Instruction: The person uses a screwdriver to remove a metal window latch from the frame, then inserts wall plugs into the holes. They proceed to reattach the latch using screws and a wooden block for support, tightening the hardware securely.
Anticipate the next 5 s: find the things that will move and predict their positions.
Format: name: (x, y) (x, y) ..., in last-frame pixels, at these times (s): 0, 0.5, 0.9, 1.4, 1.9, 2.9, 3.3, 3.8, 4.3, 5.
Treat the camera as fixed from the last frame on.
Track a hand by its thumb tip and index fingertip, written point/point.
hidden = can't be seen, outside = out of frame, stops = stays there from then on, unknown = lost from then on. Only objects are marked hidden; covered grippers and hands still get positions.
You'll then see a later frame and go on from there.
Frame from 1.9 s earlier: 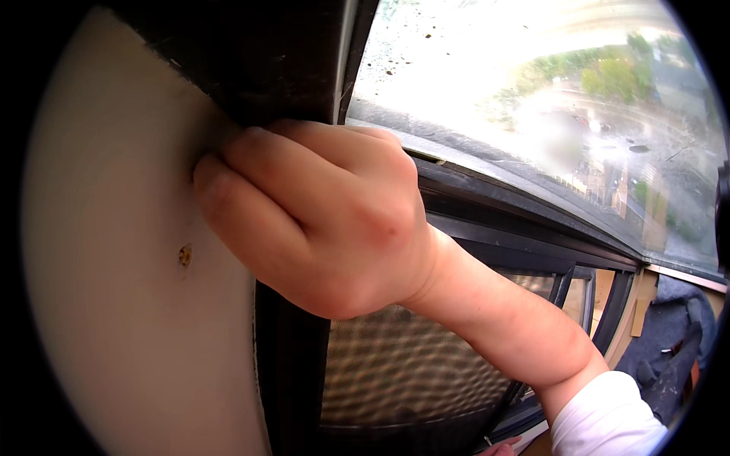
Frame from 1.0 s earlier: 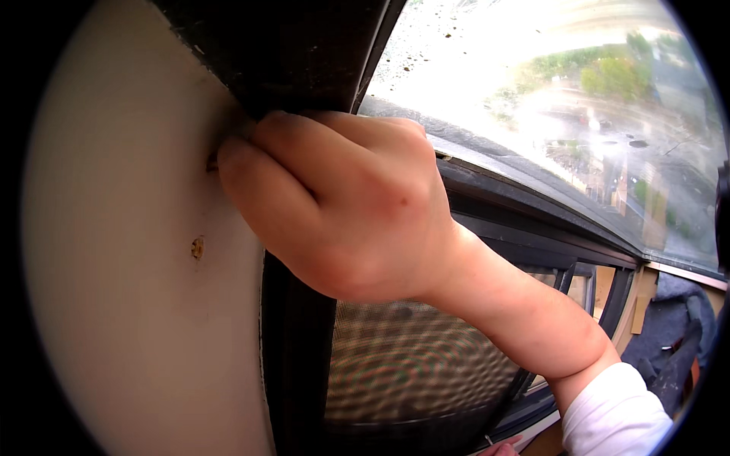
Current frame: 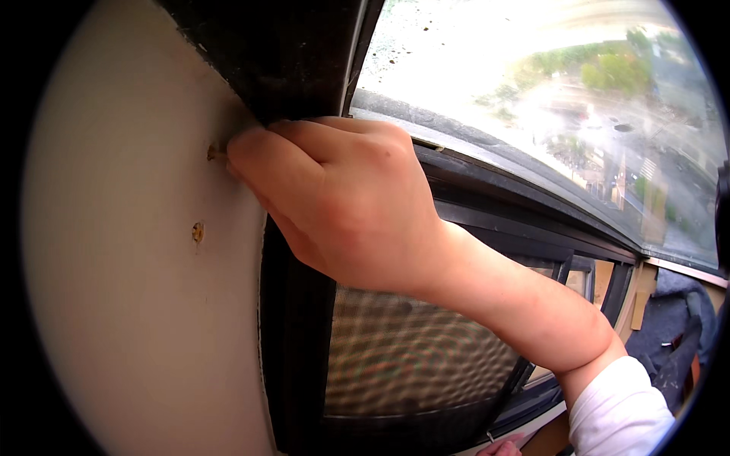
yellow and black screwdriver: hidden hidden hidden (441, 430) (533, 298) (346, 184) (342, 190) (338, 196) stops
wooden cotton swab: (220, 154) (214, 156) (245, 159) stops
wooden cotton swab: hidden hidden hidden hidden (447, 414) (261, 250) (257, 259) (254, 262) stops
wooden cotton swab: hidden hidden hidden hidden hidden (259, 238) (254, 248) (252, 250) (252, 247) (246, 250)
left hand: (504, 443)/(518, 435) (500, 444)/(515, 435) (497, 445)/(511, 436) (388, 387)/(404, 385) (402, 364)/(427, 336) (256, 155)/(264, 123) (252, 165)/(254, 125) (252, 169)/(249, 126) (251, 164)/(249, 123) (239, 169)/(258, 128)
right hand: (290, 187)/(296, 187) (276, 186)/(291, 193) (266, 216)/(245, 167) (464, 375)/(420, 371) (471, 364)/(501, 260) (391, 229)/(373, 164) (386, 241)/(369, 172) (377, 246)/(366, 175) (374, 230)/(360, 168) (380, 248)/(370, 179)

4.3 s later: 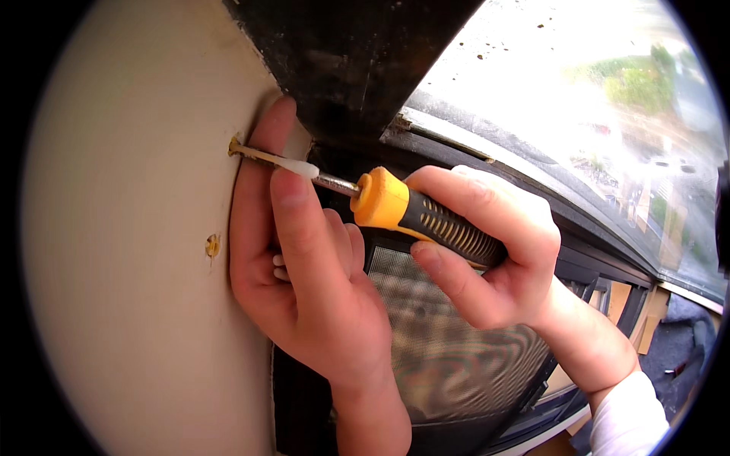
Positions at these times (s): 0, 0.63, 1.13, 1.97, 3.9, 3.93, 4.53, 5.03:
yellow and black screwdriver: (386, 201) (383, 205) (466, 415) outside outside stops
left hand: (287, 164)/(283, 114) (271, 169)/(293, 121) (369, 426)/(400, 409) outside outside stops
right hand: (418, 247)/(413, 178) (426, 270)/(424, 192) (339, 209)/(316, 169) (181, 143)/(182, 169) (248, 156)/(257, 207) (247, 151)/(252, 205) (329, 208)/(315, 225) (263, 167)/(275, 139)

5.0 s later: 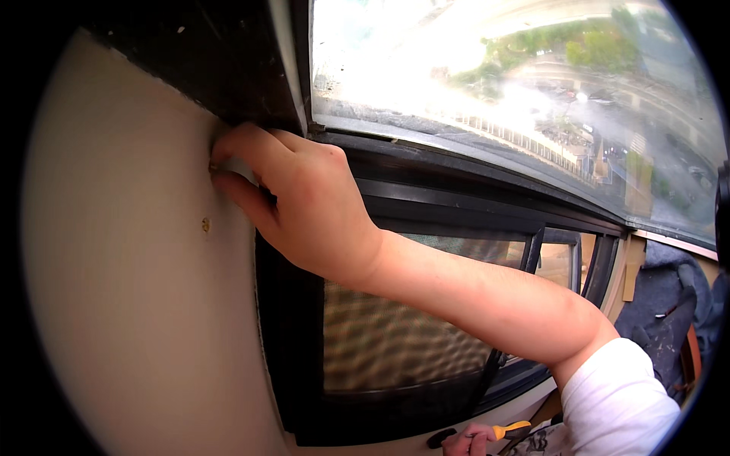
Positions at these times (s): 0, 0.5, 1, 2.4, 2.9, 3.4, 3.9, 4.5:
yellow and black screwdriver: (500, 432) (503, 433) (529, 420) (643, 352) (656, 343) (652, 352) (642, 364) (621, 393)
wooden cotton swab: hidden hidden hidden (592, 375) (607, 364) (598, 365) stops
wooden cotton swab: hidden hidden hidden (607, 365) (613, 351) (610, 368) stops
left hand: (484, 431)/(490, 438) (483, 431)/(492, 440) (499, 407)/(511, 420) (593, 362)/(607, 337) (596, 356)/(608, 337) (598, 369)/(598, 362) (593, 382)/(591, 372) (598, 382)/(600, 370)
right hand: (227, 175)/(231, 156) (279, 205)/(291, 213) (561, 323)/(564, 327) (614, 360)/(618, 360) (628, 348)/(627, 349) (619, 364)/(616, 363) (610, 374)/(611, 371) (612, 376)/(614, 361)

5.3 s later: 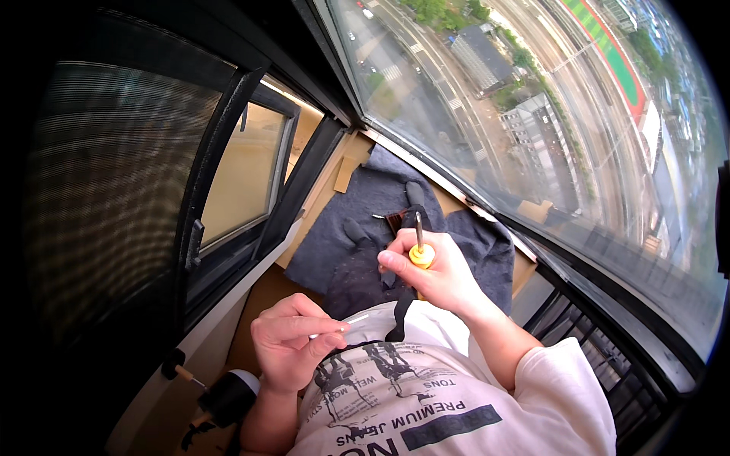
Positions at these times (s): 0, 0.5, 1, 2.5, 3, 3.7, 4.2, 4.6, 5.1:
yellow and black screwdriver: (421, 256) (425, 321) (436, 329) (414, 346) (283, 241) hidden hidden hidden hidden
wooden cotton swab: (327, 332) (350, 307) (360, 320) (348, 320) (163, 204) hidden hidden hidden hidden
left hand: (343, 335)/(342, 326) (345, 313)/(342, 300) (359, 328)/(354, 316) (353, 327)/(348, 317) (128, 225)/(134, 176) unknown
right hand: (380, 254)/(384, 257) (365, 308)/(372, 300) (365, 328)/(367, 304) (360, 339)/(373, 332) (169, 244)/(161, 219) unknown

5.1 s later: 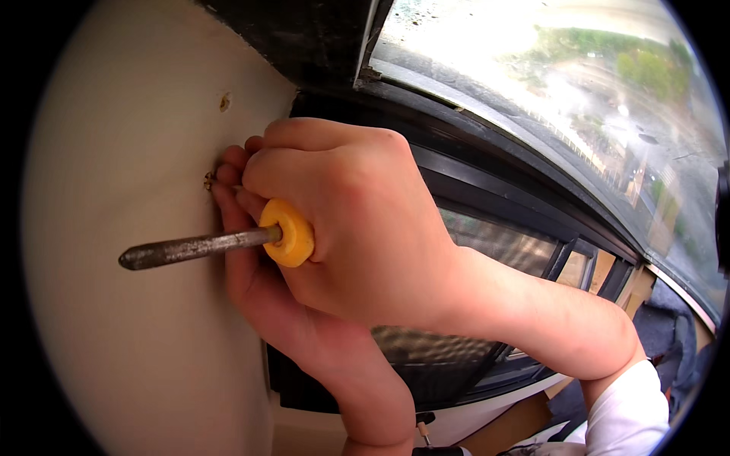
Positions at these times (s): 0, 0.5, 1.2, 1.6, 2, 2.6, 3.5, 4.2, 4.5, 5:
yellow and black screwdriver: (283, 234) (379, 227) (437, 313) (358, 382) (423, 377) (265, 376) (291, 325) (273, 326) (281, 347) (342, 402)
left hand: (202, 219)/(218, 159) (207, 201)/(231, 151) (350, 315)/(387, 260) (419, 337)/(401, 322) (447, 324)/(437, 311) (300, 276)/(290, 257) (253, 203)/(264, 243) (262, 244)/(279, 240) (286, 251)/(287, 237) (344, 323)/(343, 317)
right hand: (278, 224)/(264, 204) (330, 230)/(342, 209) (361, 309)/(419, 286) (460, 315)/(420, 281) (467, 353)/(407, 266) (347, 283)/(357, 265) (283, 246)/(302, 226) (261, 242)/(274, 214) (345, 224)/(352, 201) (283, 199)/(306, 208)

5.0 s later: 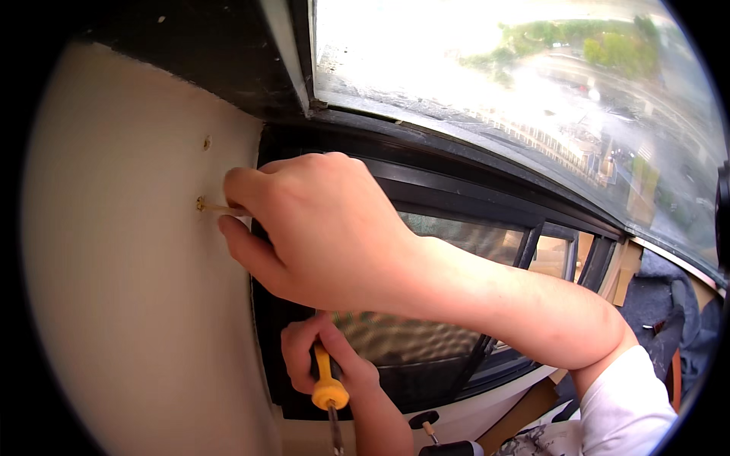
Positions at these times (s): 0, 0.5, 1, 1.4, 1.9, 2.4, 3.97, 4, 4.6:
yellow and black screwdriver: (330, 393) (400, 450) (419, 448) (423, 441) (474, 391) (564, 404) (650, 320) (650, 320) (654, 332)
wooden cotton swab: (224, 210) (219, 200) (215, 191) (243, 170) (524, 367) (609, 391) hidden hidden hidden
small metal screw: (647, 326) (647, 326) (647, 326) (647, 326) (647, 326) (647, 326) (665, 290) (661, 288) hidden
left hand: (323, 320)/(321, 314) (404, 400)/(402, 395) (423, 400)/(426, 397) (430, 392)/(430, 387) (515, 370)/(515, 364) (603, 393)/(605, 389) (650, 324)/(645, 326) (651, 323)/(646, 325) (651, 335)/(652, 328)
right hand: (255, 213)/(274, 219) (218, 217)/(238, 224) (227, 213)/(241, 208) (253, 187)/(262, 181) (528, 380)/(525, 374) (605, 403)/(600, 404) (669, 295)/(667, 293) (666, 292)/(664, 290) (630, 281)/(625, 277)

